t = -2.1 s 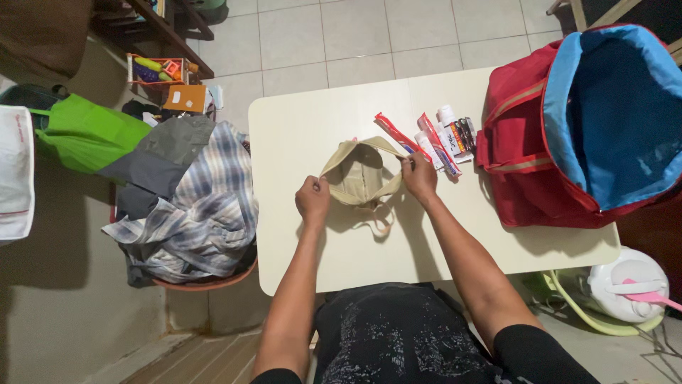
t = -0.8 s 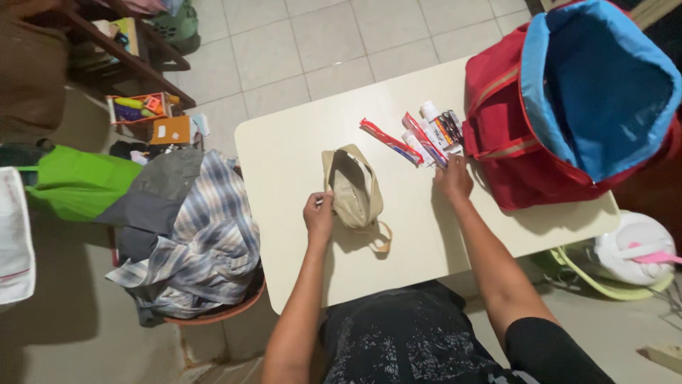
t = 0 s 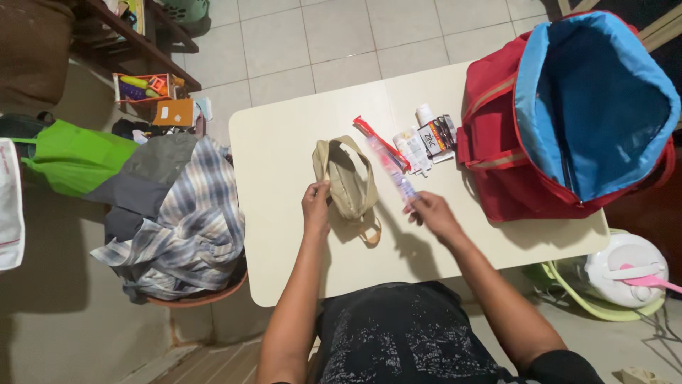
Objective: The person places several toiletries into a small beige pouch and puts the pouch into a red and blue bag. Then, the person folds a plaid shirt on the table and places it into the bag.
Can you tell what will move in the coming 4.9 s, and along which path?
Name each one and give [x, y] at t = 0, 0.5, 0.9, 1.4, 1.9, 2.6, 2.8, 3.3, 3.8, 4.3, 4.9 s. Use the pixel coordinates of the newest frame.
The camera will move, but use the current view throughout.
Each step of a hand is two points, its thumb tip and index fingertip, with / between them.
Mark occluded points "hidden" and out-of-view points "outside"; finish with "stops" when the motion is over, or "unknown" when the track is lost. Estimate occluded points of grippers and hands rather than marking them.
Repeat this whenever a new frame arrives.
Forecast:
toothbrush in red packaging: [391, 170] [352, 169] [342, 169] stops
toothbrush in red packaging: [380, 142] [380, 142] [380, 142] [380, 142] [381, 136] [361, 180] [351, 179] [344, 171] stops
right hand: [412, 200]/[407, 204] [375, 196]/[373, 183] [358, 189]/[355, 177] [354, 211]/[347, 202] [401, 155]/[406, 150] [382, 206]/[387, 210] [360, 198]/[365, 198] [351, 197]/[358, 197] [356, 189]/[357, 187] [442, 144]/[445, 129] [446, 147]/[446, 123]

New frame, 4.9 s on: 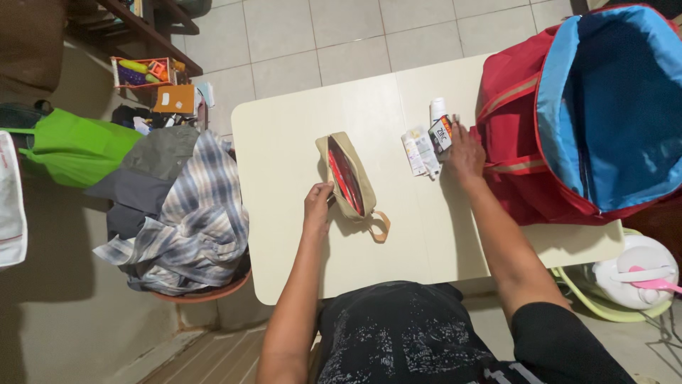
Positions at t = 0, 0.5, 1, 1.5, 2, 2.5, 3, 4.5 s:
beige toiletry pouch: [346, 176] [345, 175] [347, 176] [343, 172] [351, 169] [358, 165] [353, 167] [348, 171]
large white tube: [438, 112] [421, 124] [437, 122] [372, 174] [372, 157] [354, 164] [349, 181] [349, 181]
white and yellow sachet: [422, 150] [422, 150] [422, 150] [422, 150] [422, 150] [422, 150] [422, 150] [391, 153]
black Zinc sachets: [443, 132] [406, 166] stops
right hand: [453, 148]/[453, 123] [426, 138]/[429, 120] [429, 141]/[445, 127] [376, 175]/[365, 165] [368, 163]/[372, 153] [361, 169]/[366, 161] [378, 166]/[370, 159] [400, 161]/[394, 163]

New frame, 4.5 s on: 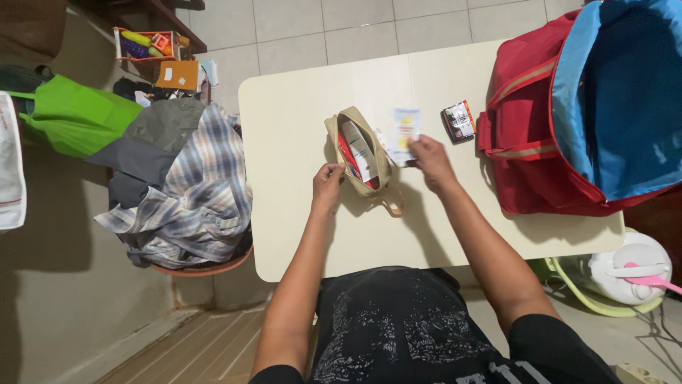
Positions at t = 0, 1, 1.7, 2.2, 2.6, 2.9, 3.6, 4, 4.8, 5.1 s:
white and yellow sachet: [406, 130] [357, 162] [357, 162] hidden hidden hidden hidden hidden hidden hidden
white and yellow sachet: hidden [413, 141] [399, 118] [353, 159] [353, 159] [353, 159] [353, 159] hidden hidden hidden
narrow white packet: [393, 153] [393, 153] [393, 153] [394, 148] [394, 146] [394, 136] [376, 154] [349, 152] [353, 161] [353, 161]
right hand: [412, 143]/[405, 145] [417, 148]/[428, 140] [406, 137]/[408, 139] [386, 141]/[386, 132] [398, 157]/[408, 151] [403, 150]/[407, 151] [378, 156]/[380, 165] [359, 158]/[364, 159] [450, 130]/[477, 110] [448, 139]/[471, 115]

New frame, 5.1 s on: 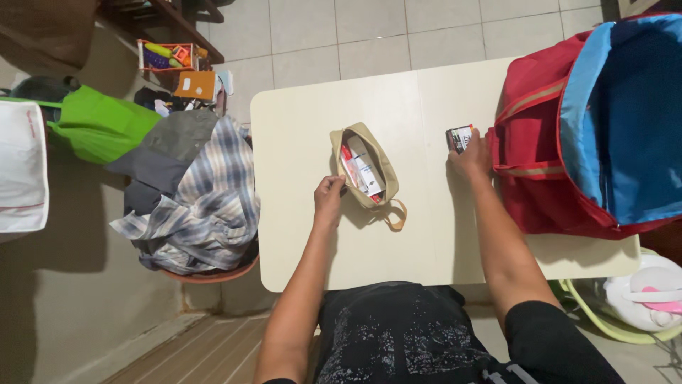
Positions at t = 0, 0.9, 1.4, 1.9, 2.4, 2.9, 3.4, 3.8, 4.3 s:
beige toiletry pouch: [364, 165] [363, 168] [354, 163] [357, 164] [362, 164] [357, 170] [352, 165] [364, 178] [369, 205]
black Zinc sachets: [460, 139] [371, 144] [353, 160] [352, 167] [356, 172] [356, 172] hidden hidden hidden
left hand: [342, 177]/[344, 180] [341, 175]/[344, 178] [339, 173]/[341, 177] [339, 174]/[341, 178] [340, 173]/[340, 177] [350, 171]/[348, 172] [369, 182]/[340, 168] [356, 185]/[355, 181] [355, 187]/[356, 183]
right hand: [453, 154]/[477, 130] [384, 145]/[381, 125] [353, 168]/[363, 143] [365, 160]/[360, 153] [392, 167]/[393, 151] [384, 176]/[382, 171] [368, 196]/[369, 188] [383, 193]/[382, 190] [407, 200]/[404, 187]

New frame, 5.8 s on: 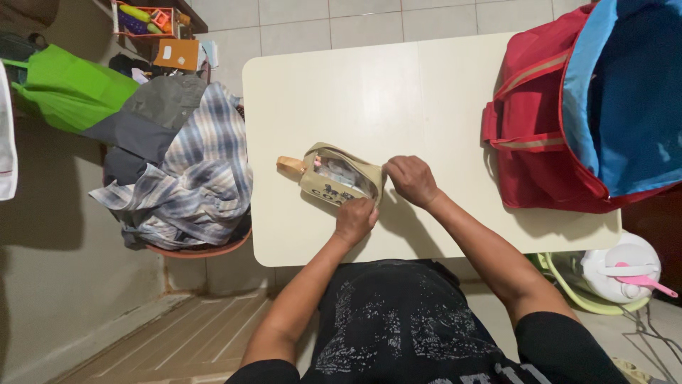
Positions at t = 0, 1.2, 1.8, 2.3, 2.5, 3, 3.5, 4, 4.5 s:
beige toiletry pouch: [342, 178] [346, 152] [369, 164] [369, 155] [368, 163] [366, 171] [368, 168] [390, 178] [406, 184]
left hand: [376, 211]/[370, 210] [372, 186]/[366, 183] [379, 202]/[374, 204] [378, 144]/[362, 134] [370, 142]/[364, 141] [367, 146]/[361, 149] [372, 148]/[369, 154] [352, 154]/[353, 158] [377, 171]/[388, 165]
right hand: [393, 172]/[387, 169] [374, 178]/[376, 177] [393, 118]/[395, 114] [381, 117]/[387, 118] [382, 120]/[387, 120] [383, 118]/[385, 113] [368, 189]/[385, 161] [401, 175]/[402, 167] [423, 174]/[414, 169]

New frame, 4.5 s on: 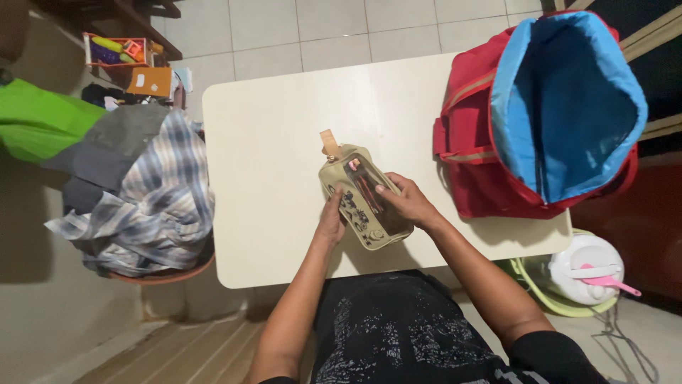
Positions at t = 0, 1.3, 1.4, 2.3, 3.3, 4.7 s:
beige toiletry pouch: [365, 198] outside outside outside outside [634, 119]
red bag with blue lining: [541, 115] [541, 115] [541, 115] [535, 114] [564, 110] [565, 110]
left hand: [338, 187]/[351, 181] [604, 159]/[596, 151] [649, 162]/[643, 151] [643, 140]/[627, 137] [679, 100]/[667, 93] [631, 84]/[634, 77]
right hand: [378, 189]/[372, 184] outside outside outside outside [640, 120]/[642, 105]

